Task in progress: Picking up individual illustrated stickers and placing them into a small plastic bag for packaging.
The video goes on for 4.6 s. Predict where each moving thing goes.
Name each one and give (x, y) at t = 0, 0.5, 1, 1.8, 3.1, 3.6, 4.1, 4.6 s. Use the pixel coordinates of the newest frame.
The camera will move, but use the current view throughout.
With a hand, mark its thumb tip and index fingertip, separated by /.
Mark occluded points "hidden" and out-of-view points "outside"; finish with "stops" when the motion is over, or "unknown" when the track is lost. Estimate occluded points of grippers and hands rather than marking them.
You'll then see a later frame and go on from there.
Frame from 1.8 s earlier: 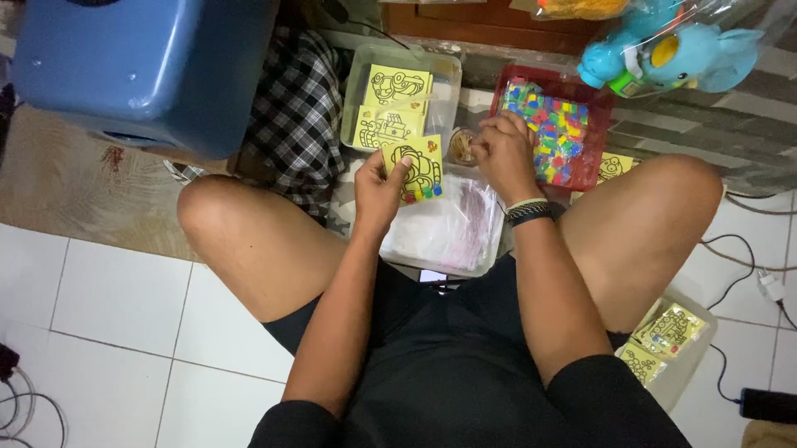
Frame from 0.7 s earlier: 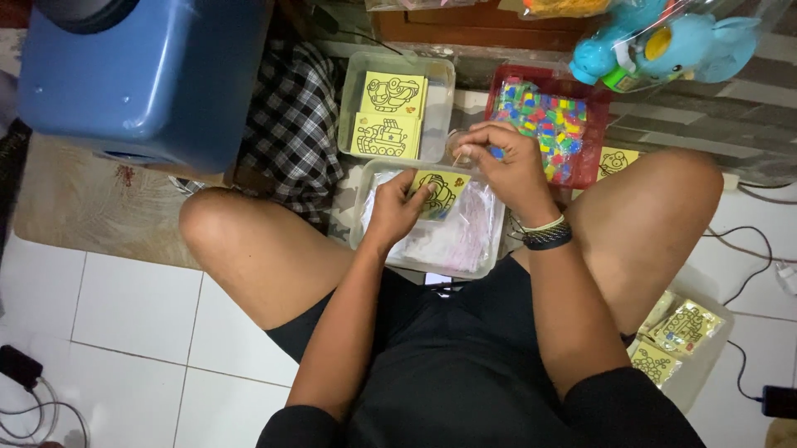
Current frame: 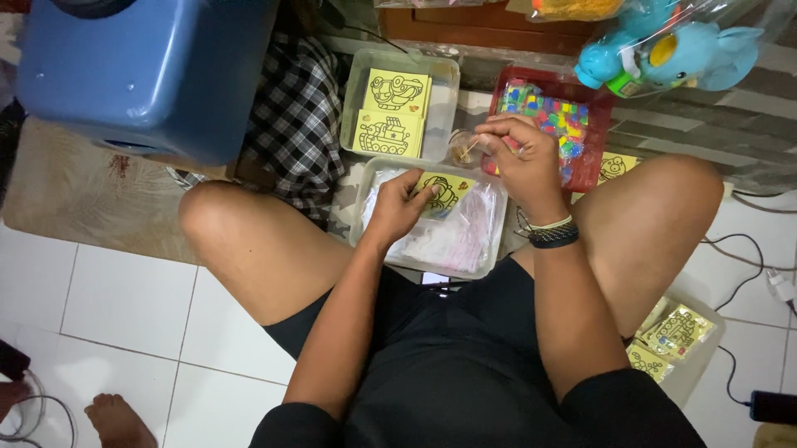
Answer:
bagged yellow cartoon card with color strip: (443, 194) (441, 195) (442, 199) (433, 189) (423, 188) (424, 189) (433, 184) (435, 169)
thin wooden stick: (473, 144) (464, 162) (452, 165) hidden hidden hidden hidden hidden
left hand: (435, 192)/(435, 188) (432, 190)/(433, 187) (435, 187)/(434, 185) (432, 184)/(429, 159) (407, 170)/(409, 148) (404, 165)/(407, 160) (410, 176)/(410, 169) (407, 166)/(405, 169)
right hand: (477, 137)/(478, 131) (467, 152)/(463, 147) (455, 155)/(451, 149) (455, 154)/(454, 154) (444, 167)/(440, 149) (438, 169)/(443, 162) (452, 150)/(454, 146) (451, 156)/(454, 153)

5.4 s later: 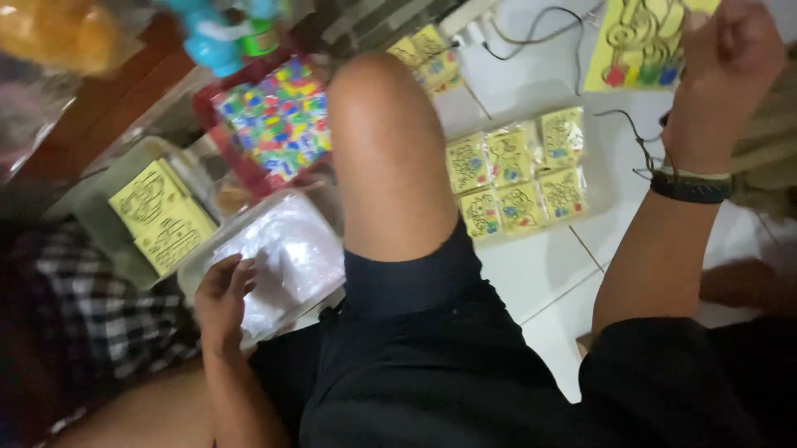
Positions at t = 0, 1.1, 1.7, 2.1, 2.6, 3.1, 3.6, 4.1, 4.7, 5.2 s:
small clear plastic bag: hidden hidden hidden (232, 256) (212, 259) (223, 275) (233, 271) (223, 278) (172, 270) (151, 280)
left hand: (246, 266)/(242, 258) (264, 285)/(246, 266) (266, 277)/(249, 271) (251, 282)/(248, 274) (214, 275)/(201, 261) (210, 276)/(211, 264) (215, 276)/(219, 268) (220, 274)/(220, 269) (182, 282)/(181, 276) (162, 290)/(159, 286)
right hand: (695, 21)/(702, 29) (483, 145)/(479, 131) (387, 179)/(391, 177) (205, 270)/(175, 251) (218, 246)/(227, 239) (217, 252)/(221, 247) (203, 232)/(192, 209) (222, 264)/(213, 257) (225, 161)/(217, 164) (222, 162)/(211, 163)

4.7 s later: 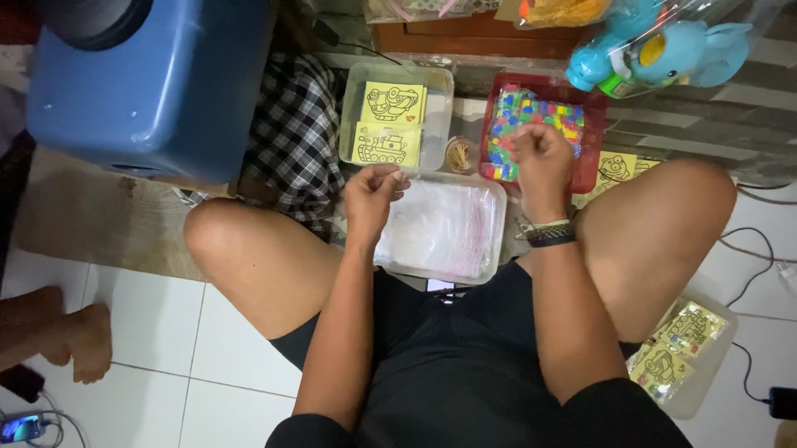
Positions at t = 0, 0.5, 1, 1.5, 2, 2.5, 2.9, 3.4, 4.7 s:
yellow tank picture card: (385, 144) (385, 144) (385, 144) (382, 148) (417, 123) (508, 128) (491, 146) (479, 165) (440, 209)
small clear plastic bag: (398, 162) (385, 155) (380, 158) (370, 157) (380, 153) (430, 211) (446, 222) (444, 222) (440, 203)
left hand: (397, 176)/(396, 170) (384, 168)/(382, 163) (373, 166)/(372, 162) (369, 168)/(367, 163) (378, 165)/(376, 160) (426, 191)/(424, 184) (444, 207)/(445, 199) (445, 210)/(446, 202) (438, 204)/(435, 201)
right hand: (519, 136)/(515, 132) (506, 131)/(500, 125) (404, 137)/(402, 125) (405, 158)/(404, 127) (439, 117)/(436, 104) (540, 126)/(556, 111) (521, 126)/(528, 129) (503, 137)/(503, 139) (464, 185)/(454, 179)

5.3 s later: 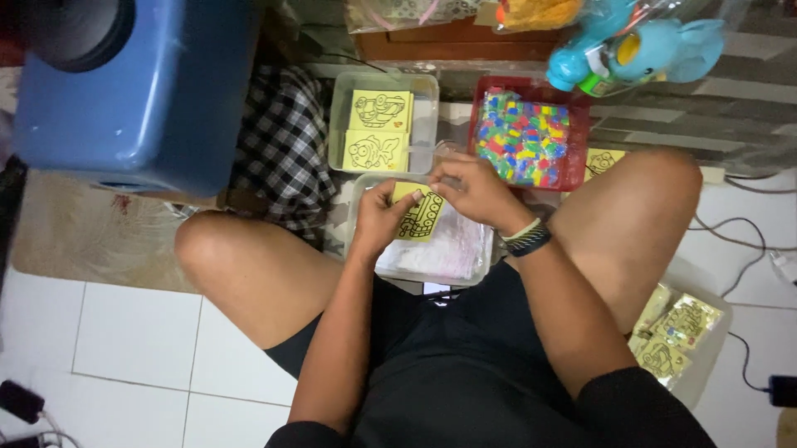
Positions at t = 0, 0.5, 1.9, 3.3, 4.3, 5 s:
yellow tank picture card: (417, 212) (408, 194) (432, 201) (428, 200) (399, 183) (403, 186)
small clear plastic bag: (418, 207) (407, 189) (433, 195) (428, 192) (398, 178) (403, 182)
strip of multicolored packets: hidden hidden (474, 150) (444, 200) (413, 182) (417, 187)
left hand: (419, 199)/(415, 194) (400, 189)/(399, 183) (422, 201)/(425, 188) (425, 200)/(426, 186) (392, 181)/(391, 169) (393, 185)/(389, 171)
right hand: (433, 190)/(431, 185) (529, 132)/(535, 128) (456, 149)/(464, 135) (437, 171)/(441, 166) (446, 172)/(441, 167) (447, 171)/(449, 166)

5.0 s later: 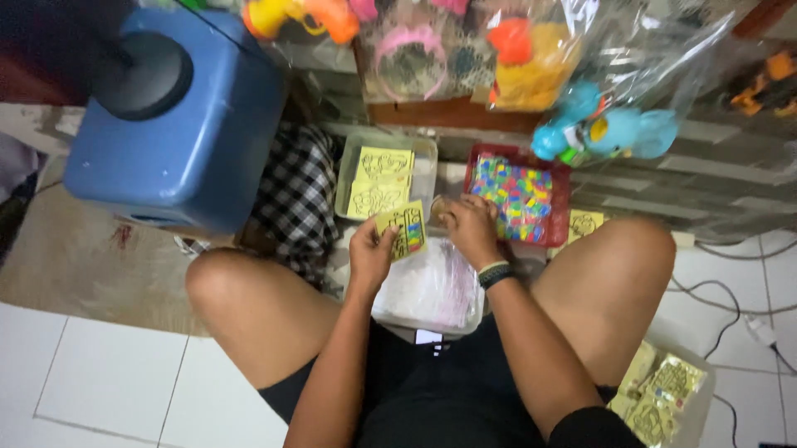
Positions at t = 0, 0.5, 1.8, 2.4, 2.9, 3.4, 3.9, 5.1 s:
yellow tank picture card: (402, 230) (402, 235) (415, 250) (418, 251) (423, 254) (418, 253) (418, 250) (410, 239)
small clear plastic bag: (402, 227) (402, 231) (416, 246) (420, 246) (423, 249) (418, 249) (418, 246) (409, 234)
strip of multicolored packets: (415, 231) (414, 240) (422, 258) (426, 257) (434, 261) (429, 261) (430, 256) (423, 243)
thin wooden stick: hidden (458, 195) (434, 219) (434, 220) hidden hidden hidden hidden
left hand: (393, 229)/(389, 216) (393, 231)/(389, 219) (411, 246)/(413, 237) (412, 248)/(417, 239) unknown
right hand: (442, 217)/(443, 213) (467, 184)/(468, 178) (436, 208)/(432, 207) (437, 211)/(434, 211) (431, 219)/(428, 216) (429, 224)/(427, 222) (425, 228)/(424, 228) (428, 210)/(424, 212)

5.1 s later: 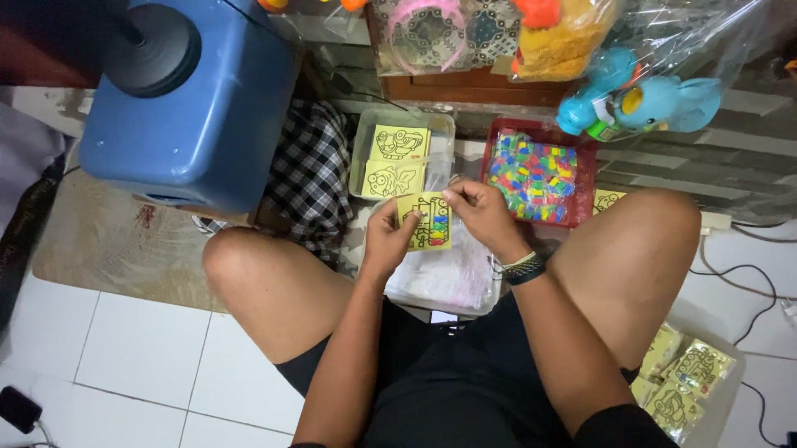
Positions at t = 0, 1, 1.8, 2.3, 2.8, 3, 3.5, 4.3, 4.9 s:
yellow tank picture card: (425, 221) (415, 208) (416, 212) (423, 219) (436, 221) (434, 224) (429, 223) (430, 214) (435, 216)
small clear plastic bag: (425, 217) (414, 204) (415, 209) (423, 215) (436, 217) (434, 221) (428, 220) (430, 214) (435, 216)
left hand: (417, 213)/(416, 207) (410, 202)/(409, 198) (406, 205)/(404, 204) (418, 210)/(416, 206) (421, 207)/(421, 193) (421, 208)/(400, 171) (408, 207)/(418, 196) (408, 210)/(404, 207) (404, 209)/(401, 205)
right hand: (444, 192)/(441, 194) (586, 230)/(588, 198) (513, 204)/(516, 196) (467, 184)/(475, 159) (448, 202)/(448, 205) (452, 183)/(447, 193) (448, 192)/(459, 154) (437, 204)/(441, 201) (445, 200)/(447, 197)

